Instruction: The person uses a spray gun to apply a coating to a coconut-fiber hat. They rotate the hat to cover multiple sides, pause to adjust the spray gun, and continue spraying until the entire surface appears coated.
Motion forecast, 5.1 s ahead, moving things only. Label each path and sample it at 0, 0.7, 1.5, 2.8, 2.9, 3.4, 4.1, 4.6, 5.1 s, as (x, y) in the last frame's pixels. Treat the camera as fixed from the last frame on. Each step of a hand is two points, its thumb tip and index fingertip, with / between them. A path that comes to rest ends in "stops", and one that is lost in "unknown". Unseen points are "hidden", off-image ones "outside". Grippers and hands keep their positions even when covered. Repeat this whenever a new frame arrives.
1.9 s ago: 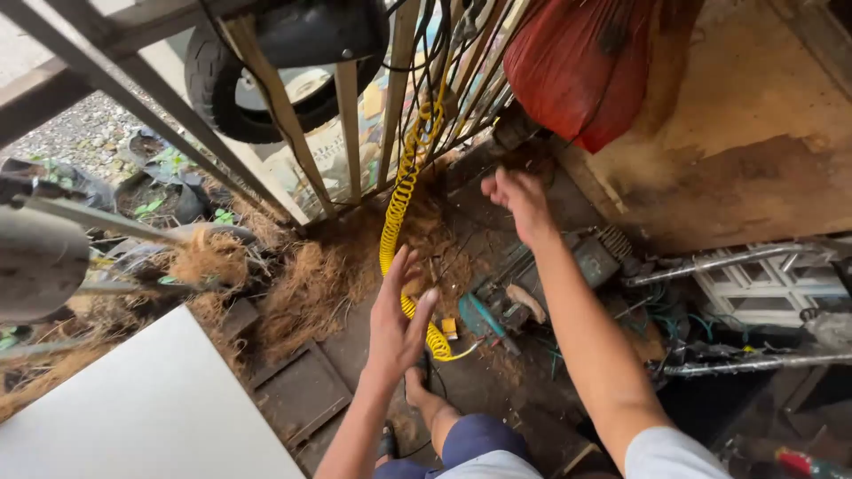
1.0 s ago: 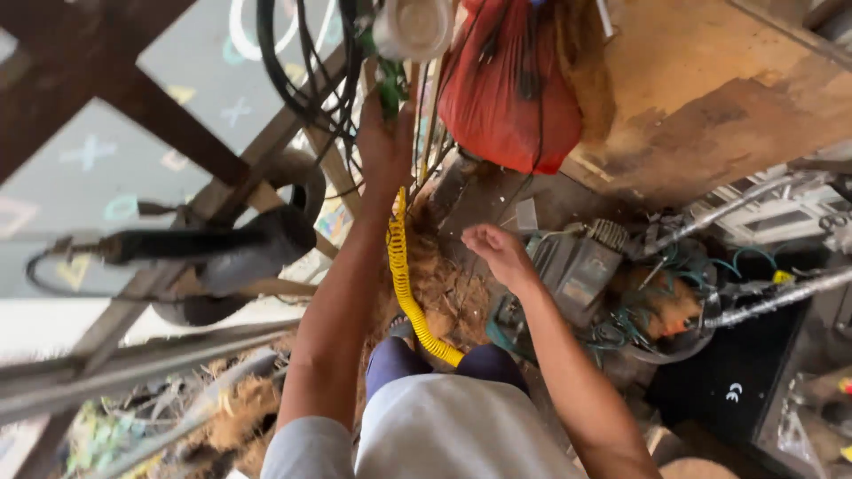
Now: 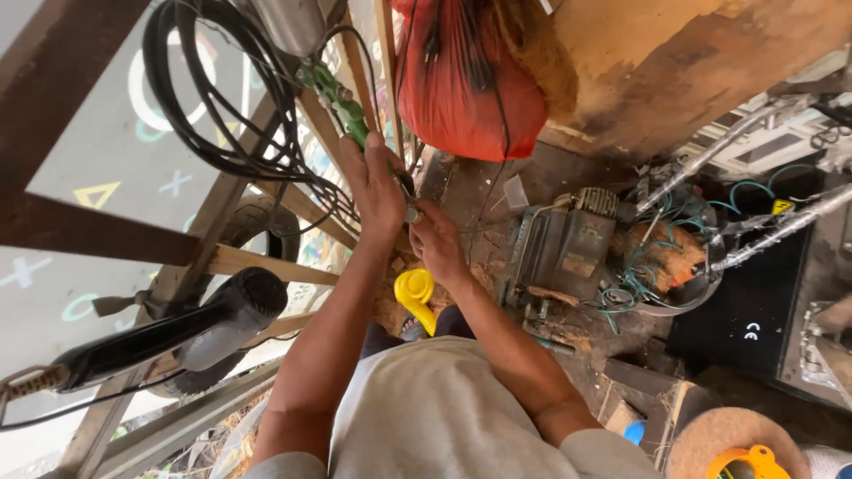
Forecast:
yellow coiled air hose: (415, 293) (440, 312) (450, 319) (344, 401) (354, 389) (356, 409) (381, 397) (362, 415) (378, 388)
green-handled spray gun: (333, 88) (342, 87) (336, 130) hidden hidden hidden hidden hidden hidden
left hand: (365, 137)/(383, 148) (370, 131)/(350, 127) (434, 389)/(388, 391) outside outside outside outside outside outside
right hand: (416, 214)/(401, 206) (442, 252)/(434, 250) (474, 317)/(462, 311) outside outside outside outside outside outside

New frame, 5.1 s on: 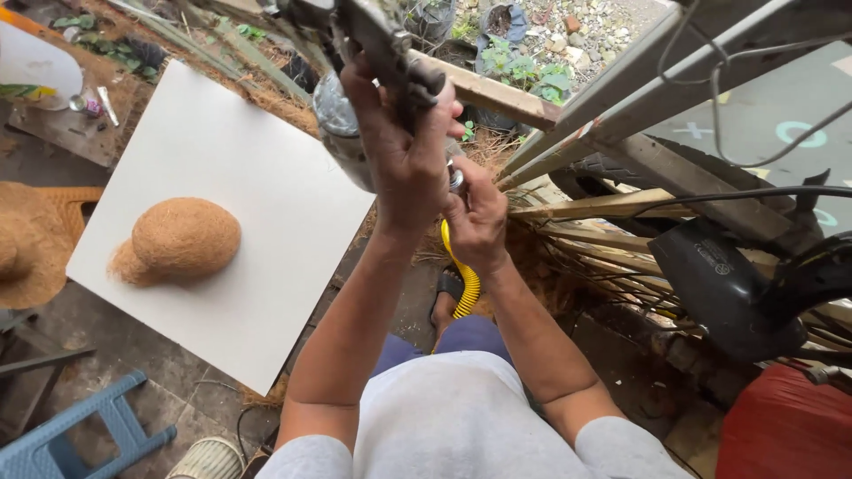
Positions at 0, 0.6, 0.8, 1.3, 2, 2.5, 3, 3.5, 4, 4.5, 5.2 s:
yellow coiled air hose: (466, 282) (466, 281) (463, 272) (424, 269) (349, 289) (329, 301) (324, 337) (331, 365) (299, 386) (329, 405) (363, 393)
gray metal spray gun with canister: (366, 87) (361, 84) (368, 89) (398, 81) (434, 54) (465, 121) (461, 261) (437, 305) (366, 293) (378, 302) (398, 292)
coconut-fiber cap: (177, 241) (177, 241) (177, 241) (177, 241) (177, 241) (177, 241) (189, 251) (189, 234) (227, 186) (258, 196) (296, 212)
left hand: (443, 93)/(399, 60) (432, 92)/(396, 72) (434, 99)/(397, 69) (462, 119)/(403, 58) (242, 271)/(194, 244) (163, 276)/(115, 221) (198, 287)/(158, 231) (179, 264)/(117, 233) (248, 233)/(151, 185) (181, 220)/(228, 194) (223, 229)/(270, 208)
right hand: (444, 196)/(453, 162) (448, 193)/(447, 174) (453, 188)/(446, 171) (443, 170)/(440, 130) (405, 78)/(415, 17) (413, 139)/(462, 99) (433, 308)/(479, 250) (406, 318)/(415, 304) (296, 342)/(317, 321) (319, 361)/(332, 340) (347, 342)/(362, 334)

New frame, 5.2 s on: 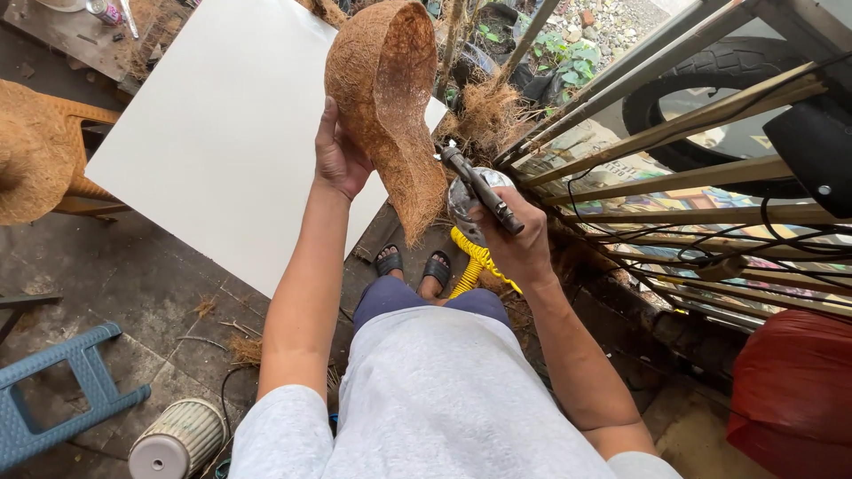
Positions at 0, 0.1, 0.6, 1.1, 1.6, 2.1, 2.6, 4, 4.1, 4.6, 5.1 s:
yellow coiled air hose: (475, 259) (477, 259) (478, 268) (397, 271) (306, 309) (300, 302) (300, 307) (290, 302) (291, 304) (292, 308) (300, 296)
gray metal spray gun with canister: (479, 194) (485, 192) (469, 199) (411, 193) (295, 224) (302, 217) (292, 213) (282, 207) (280, 212) (281, 219) (316, 212)
coconut-fiber cap: (386, 104) (392, 108) (401, 123) (344, 146) (286, 147) (278, 143) (269, 160) (301, 135) (294, 129) (266, 97) (237, 75)
left hand: (333, 94)/(367, 91) (338, 97)/(371, 97) (349, 102)/(384, 113) (281, 111)/(329, 132) (217, 118)/(272, 132) (207, 115)/(264, 129) (205, 115)/(260, 128) (237, 89)/(289, 122) (227, 84)/(282, 106) (187, 72)/(239, 68) (156, 75)/(212, 60)
right hand: (468, 205)/(477, 203) (476, 201)/(485, 203) (457, 200)/(469, 207) (402, 188)/(421, 211) (284, 225)/(314, 243) (283, 215)/(320, 236) (268, 210)/(295, 226) (255, 211)/(299, 226) (256, 216)/(299, 239) (258, 220)/(298, 241) (295, 209)/(331, 206)

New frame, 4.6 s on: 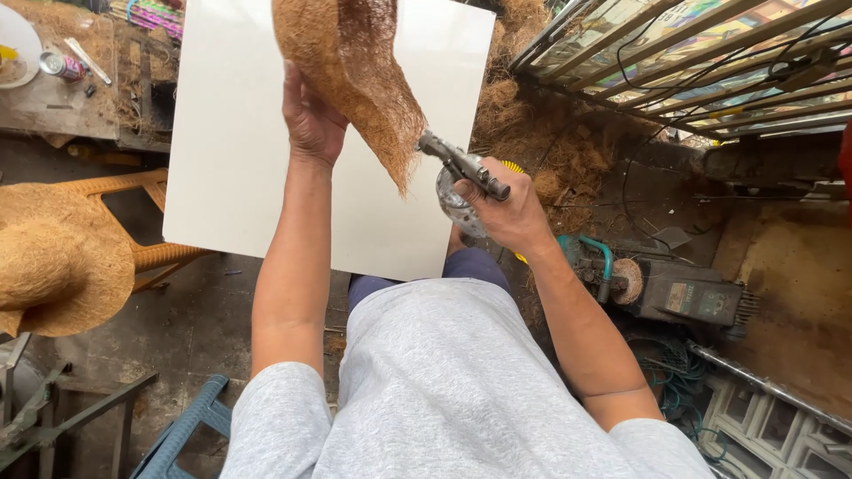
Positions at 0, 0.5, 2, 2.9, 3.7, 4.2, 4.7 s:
yellow coiled air hose: (519, 255) (503, 246) (492, 211) (479, 224) (487, 213) (472, 222) (512, 246)
gray metal spray gun with canister: (463, 177) (482, 158) (532, 89) (445, 118) (476, 98) (501, 135) (562, 184)
coconut-fiber cap: (354, 67) (320, 49) (377, 178) (321, 99) (337, 99) (298, 107) (302, 138)
left hand: (290, 65)/(319, 44) (266, 81)/(294, 45) (303, 181)/(354, 165) (298, 140)/(281, 84) (290, 139)/(303, 89) (359, 169)/(315, 113) (375, 171)/(354, 130)
right hand: (456, 185)/(477, 195) (480, 159)/(479, 151) (539, 87)/(531, 92) (435, 113)/(460, 137) (465, 90)/(482, 108) (530, 117)/(511, 113) (668, 191)/(604, 168)

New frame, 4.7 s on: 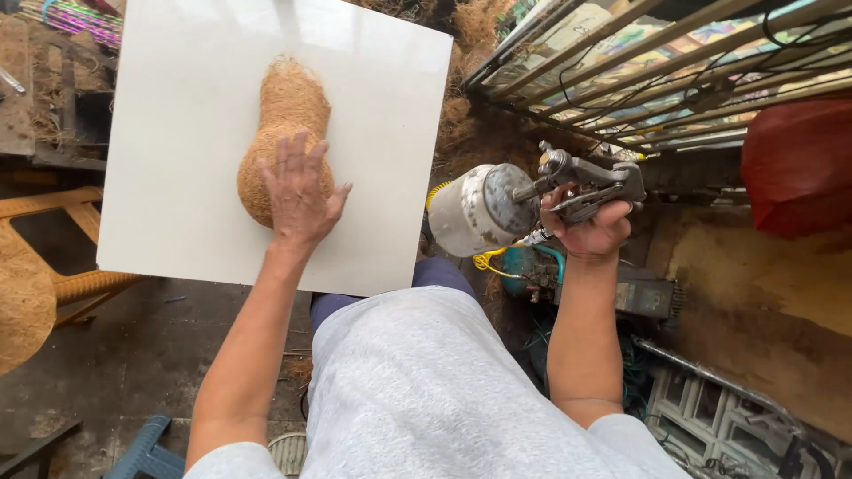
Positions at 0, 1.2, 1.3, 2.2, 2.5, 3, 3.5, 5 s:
gray metal spray gun with canister: (530, 200) (515, 239) (515, 240) (516, 235) (511, 237) (510, 244) stops
left hand: (346, 189)/(325, 149) (521, 231)/(553, 196) (520, 229)/(554, 197) (510, 187)/(539, 192) (503, 193)/(530, 193) (515, 230)/(543, 201) (503, 228)/(536, 200) (502, 228)/(531, 204)
right hand: (624, 205)/(567, 184) (609, 225)/(546, 221) (599, 223)/(546, 224) (614, 223)/(544, 210) (611, 225)/(540, 206) (604, 228)/(541, 224) (608, 233)/(536, 221) (605, 231)/(531, 227)

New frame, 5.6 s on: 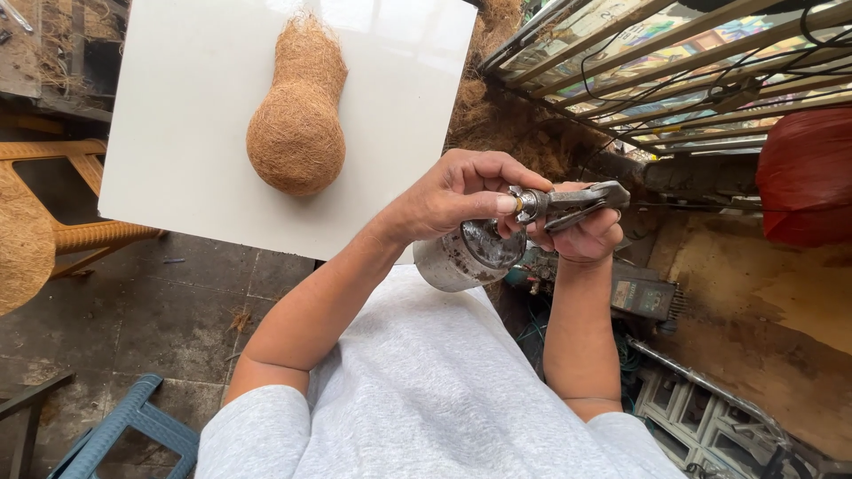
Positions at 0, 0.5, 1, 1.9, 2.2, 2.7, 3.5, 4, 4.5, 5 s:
yellow coiled air hose: hidden hidden (504, 264) (439, 171) (439, 165) hidden hidden (441, 178) (469, 262) (458, 266)
gray metal spray gun with canister: (516, 224) (516, 218) (541, 201) (551, 210) (547, 207) (538, 208) (545, 202) (521, 190) (456, 195) (410, 180)
coconut-fiber cap: (298, 114) (298, 114) (298, 114) (298, 114) (298, 114) (298, 114) (298, 114) (297, 112) (302, 102) (284, 79)
left hand: (514, 208)/(547, 185) (515, 188)/(545, 170) (516, 186)/(524, 171) (521, 184)/(525, 183) (506, 176)/(513, 167) (498, 174)/(503, 169) (477, 183)/(488, 193) (337, 177)/(259, 137) (341, 162)/(268, 110) (208, 127)/(253, 97)
right hand: (616, 219)/(540, 214) (616, 212)/(539, 199) (623, 212)/(551, 196) (636, 221)/(551, 210) (635, 218)/(549, 202) (629, 220)/(544, 205) (630, 216)/(553, 198) (609, 195)/(543, 169) (471, 197)/(460, 184) (399, 194)/(405, 182)

